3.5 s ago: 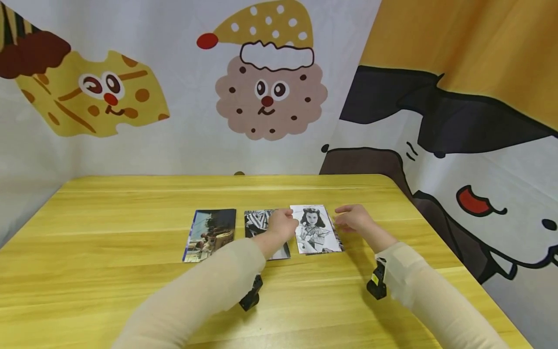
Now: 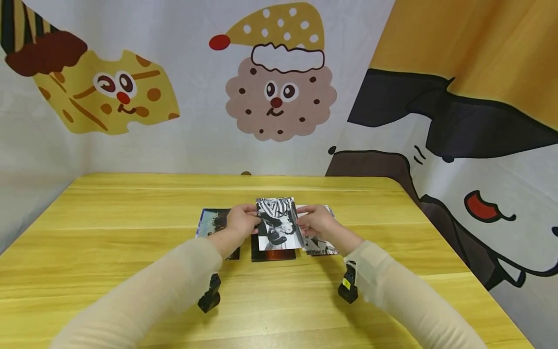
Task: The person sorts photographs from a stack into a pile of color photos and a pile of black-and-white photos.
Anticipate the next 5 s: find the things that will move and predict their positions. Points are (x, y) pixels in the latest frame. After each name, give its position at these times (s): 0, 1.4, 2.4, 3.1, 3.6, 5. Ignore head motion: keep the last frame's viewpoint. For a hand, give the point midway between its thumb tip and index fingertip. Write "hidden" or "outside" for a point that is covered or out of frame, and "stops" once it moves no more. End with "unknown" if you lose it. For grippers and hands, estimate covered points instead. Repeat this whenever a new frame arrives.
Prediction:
black-and-white photo with striped pattern: (278, 224) (304, 221) (319, 224) (319, 230) stops
left hand: (259, 214) (285, 212) (303, 213) (272, 204) (252, 208) (255, 214)
right hand: (298, 216) (322, 216) (338, 218) (321, 215) (298, 218) (294, 220)

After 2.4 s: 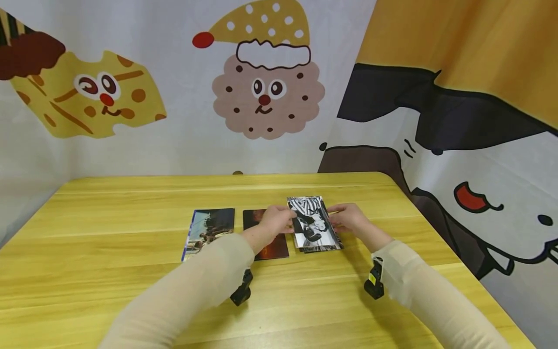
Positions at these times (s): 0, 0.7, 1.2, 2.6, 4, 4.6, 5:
dark color photo with fiery orange glow: (265, 234) (265, 234) (265, 234) (266, 228) (261, 214) (244, 217) (234, 219)
left hand: (294, 211) (263, 203) (243, 207) (246, 213) (240, 205) (223, 208) (213, 210)
right hand: (330, 215) (313, 212) (290, 216) (286, 219) (280, 210) (264, 209) (254, 210)

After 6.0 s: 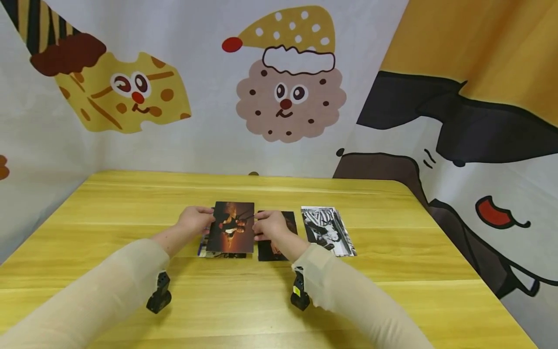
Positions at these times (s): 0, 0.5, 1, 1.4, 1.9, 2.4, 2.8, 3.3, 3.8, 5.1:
color portrait photo of a red-haired woman: (278, 236) (278, 236) (278, 236) (278, 236) (279, 236) (279, 234) (282, 228) (282, 222) (275, 221) (249, 216)
left hand: (213, 215) (211, 213) (236, 211) (256, 218) (261, 222) (262, 219) (262, 215) (264, 213) (257, 212) (229, 208)
right hand: (254, 222) (259, 218) (282, 215) (299, 216) (300, 219) (301, 218) (303, 218) (299, 216) (292, 215) (269, 211)

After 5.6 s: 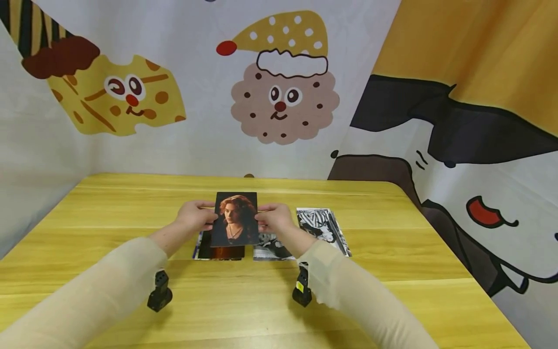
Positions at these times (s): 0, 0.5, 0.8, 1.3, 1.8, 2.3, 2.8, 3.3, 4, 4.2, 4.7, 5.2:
color portrait photo of a red-haired woman: (235, 218) (227, 222) (225, 224) (223, 230) stops
black-and-white photo of a couple: (274, 237) (274, 237) (274, 237) (274, 237) (274, 237) (274, 237) (274, 236) (274, 233) (279, 225) (280, 223) (285, 222) (297, 220)
left hand: (216, 211) (208, 214) (206, 215) (208, 214) (229, 212) (253, 216) (257, 221) (256, 218) (261, 218) (262, 217) (267, 215) (279, 213)
right hand: (256, 213) (250, 218) (248, 220) (250, 220) (269, 218) (290, 216) (294, 216) (294, 221) (294, 214) (296, 213) (302, 211) (314, 211)

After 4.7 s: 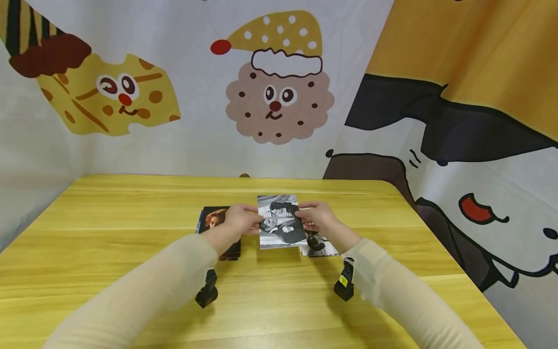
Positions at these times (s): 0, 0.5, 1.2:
black-and-white photo of a couple: (281, 221) (293, 219) (309, 220)
left hand: (262, 215) (275, 213) (291, 214)
right hand: (298, 210) (310, 210) (325, 212)

